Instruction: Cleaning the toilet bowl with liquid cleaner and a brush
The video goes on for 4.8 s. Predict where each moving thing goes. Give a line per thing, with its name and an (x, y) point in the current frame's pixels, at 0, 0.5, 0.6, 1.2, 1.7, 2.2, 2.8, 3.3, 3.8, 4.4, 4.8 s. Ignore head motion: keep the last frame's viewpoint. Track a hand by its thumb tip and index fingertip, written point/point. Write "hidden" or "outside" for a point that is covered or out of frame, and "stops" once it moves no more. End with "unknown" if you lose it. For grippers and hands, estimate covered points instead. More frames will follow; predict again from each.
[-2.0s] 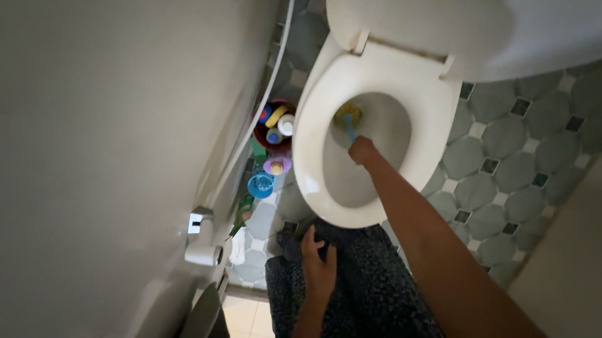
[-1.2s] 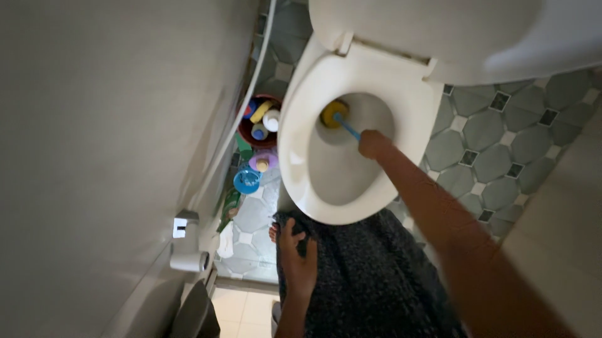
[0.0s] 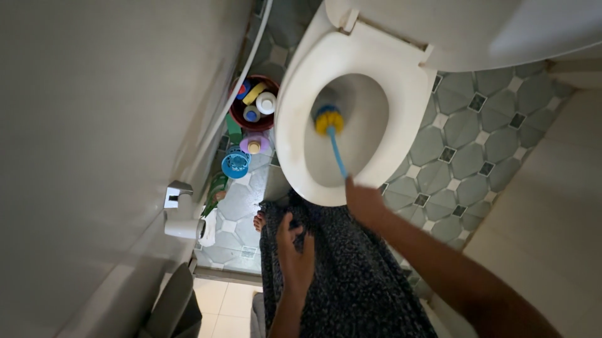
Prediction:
toilet brush with blue handle and yellow head: (336, 148) (337, 116) (343, 117) (341, 126) (362, 130) (346, 184) (328, 128) (333, 123) (360, 117) (349, 113) (338, 112)
left hand: (308, 231)/(288, 212) (319, 220)/(300, 201) (320, 216)/(301, 196) (308, 228)/(292, 209) (319, 234)/(304, 212) (324, 240)/(309, 218) (328, 232)/(314, 213) (334, 219)/(322, 201) (333, 212)/(321, 195) (323, 215)/(310, 200) (313, 215)/(302, 200)
right hand: (356, 193)/(352, 173) (357, 151)/(351, 129) (363, 155)/(357, 131) (358, 166)/(350, 147) (379, 183)/(375, 160) (377, 218)/(368, 198) (342, 179)/(341, 161) (340, 160)/(340, 154) (367, 128)/(365, 132) (351, 132)/(354, 137) (338, 128)/(344, 129)

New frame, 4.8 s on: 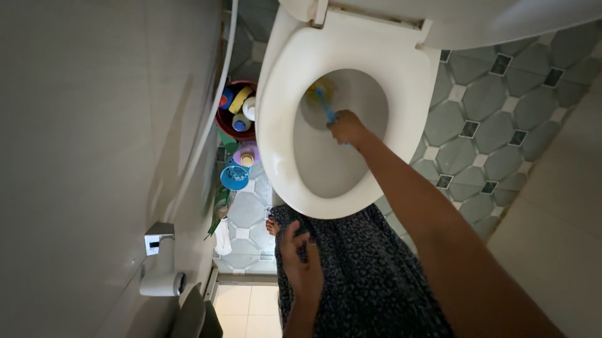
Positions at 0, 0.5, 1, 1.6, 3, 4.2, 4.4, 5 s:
toilet brush with blue handle and yellow head: (328, 110) (332, 103) (336, 102) (311, 175) (326, 128) (349, 118) (323, 106) (327, 121)
left hand: (307, 238)/(294, 221) (308, 236)/(293, 220) (325, 226)/(310, 206) (354, 234)/(325, 215) (354, 228)/(313, 211) (326, 222)/(292, 201) (325, 221)/(290, 201) (325, 230)/(292, 209)
right hand: (331, 128)/(337, 128) (358, 124)/(348, 107) (369, 131)/(357, 115) (337, 196)/(334, 181) (329, 159)/(323, 154) (351, 130)/(354, 134) (324, 121)/(323, 129) (331, 149)/(331, 142)

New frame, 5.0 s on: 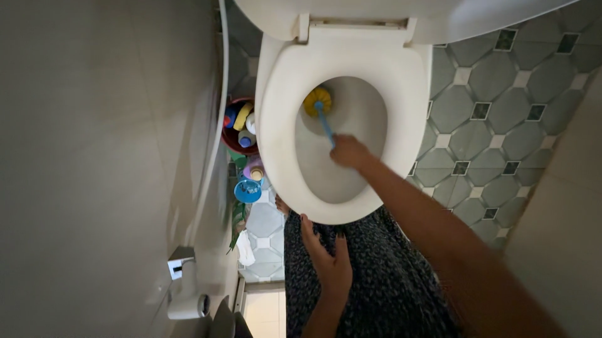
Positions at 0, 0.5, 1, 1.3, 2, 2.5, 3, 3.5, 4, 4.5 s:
toilet brush with blue handle and yellow head: (325, 124) (337, 188) (355, 169) (335, 117) (331, 132) (362, 145) (358, 202) (392, 139) (343, 211) (320, 156)
left hand: (335, 235)/(300, 218) (329, 242)/(292, 228) (322, 254)/(285, 236) (322, 252)/(285, 235) (314, 255)/(281, 239) (316, 262)/(279, 243) (332, 265)/(292, 245) (334, 269)/(295, 248) (331, 264)/(293, 247) (331, 263)/(306, 238)
right hand: (333, 151)/(333, 144) (366, 237)/(364, 215) (382, 218)/(379, 191) (362, 149)/(355, 130) (356, 172)/(351, 149) (397, 197)/(386, 170) (401, 232)/(389, 207) (429, 186)/(417, 167) (378, 238)/(393, 251) (343, 199)/(340, 176)

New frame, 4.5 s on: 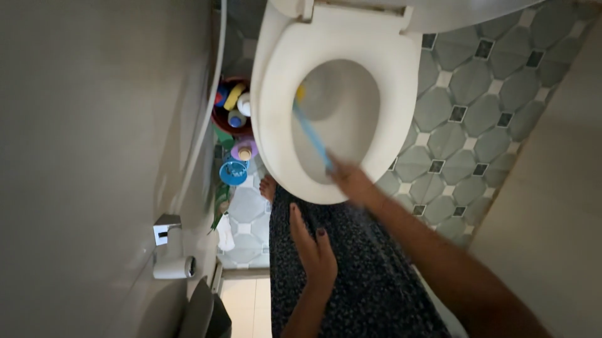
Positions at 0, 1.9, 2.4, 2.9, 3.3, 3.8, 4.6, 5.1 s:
toilet brush with blue handle and yellow head: (310, 131) (351, 170) (375, 133) (374, 90) (367, 106) (346, 154) (336, 166) (365, 117)
left hand: (316, 228)/(292, 206) (306, 231)/(279, 213) (302, 234)/(275, 216) (310, 235)/(283, 215) (310, 233)/(278, 216) (304, 227)/(271, 212) (305, 223)/(274, 208) (318, 224)/(288, 206)
right hand: (330, 173)/(328, 152) (402, 201)/(387, 185) (410, 159)/(405, 152) (415, 136)/(409, 118) (402, 132)/(406, 127) (385, 156)/(386, 154) (387, 189)/(369, 174) (413, 162)/(394, 143)

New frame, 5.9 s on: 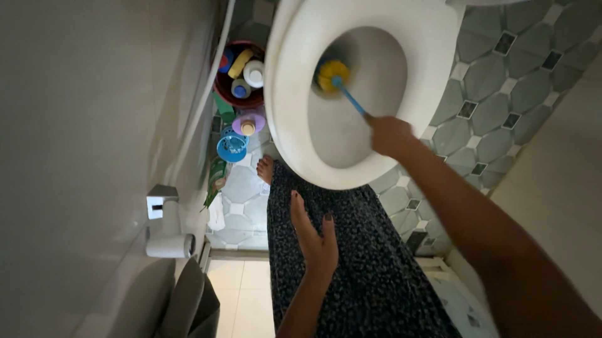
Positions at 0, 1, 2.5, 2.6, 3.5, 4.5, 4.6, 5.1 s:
toilet brush with blue handle and yellow head: (349, 97) (344, 77) (338, 101) (338, 92) (360, 84) (336, 79) (342, 80) (350, 86)
left hand: (326, 215)/(295, 195) (338, 200)/(304, 179) (348, 201)/(316, 179) (347, 201)/(317, 179) (338, 199)/(305, 178) stops
right hand: (375, 133)/(366, 110) (354, 104)/(356, 95) (346, 134)/(342, 125) (340, 110)/(336, 109) (368, 110)/(370, 109) (340, 98)/(335, 96) (354, 105)/(344, 98) (362, 105)/(360, 97)

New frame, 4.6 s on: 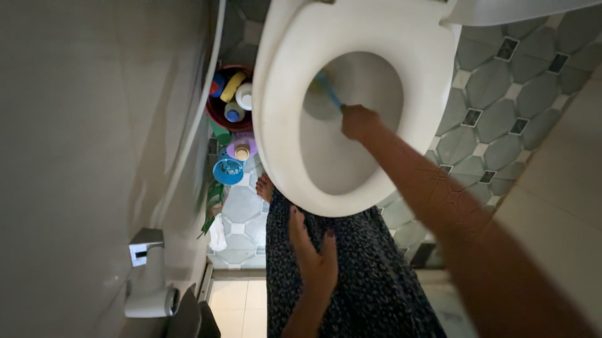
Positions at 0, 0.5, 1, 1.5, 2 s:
toilet brush with blue handle and yellow head: (332, 95) (340, 102) (335, 98) (332, 117) (329, 191)
left hand: (326, 232)/(292, 209) (323, 231)/(289, 209) (323, 229)/(289, 206) (334, 245)/(298, 218) (343, 272)/(302, 244)
right hand: (346, 121)/(335, 113) (354, 121)/(351, 113) (345, 113)/(343, 114) (354, 170)/(350, 141) (368, 244)/(363, 211)

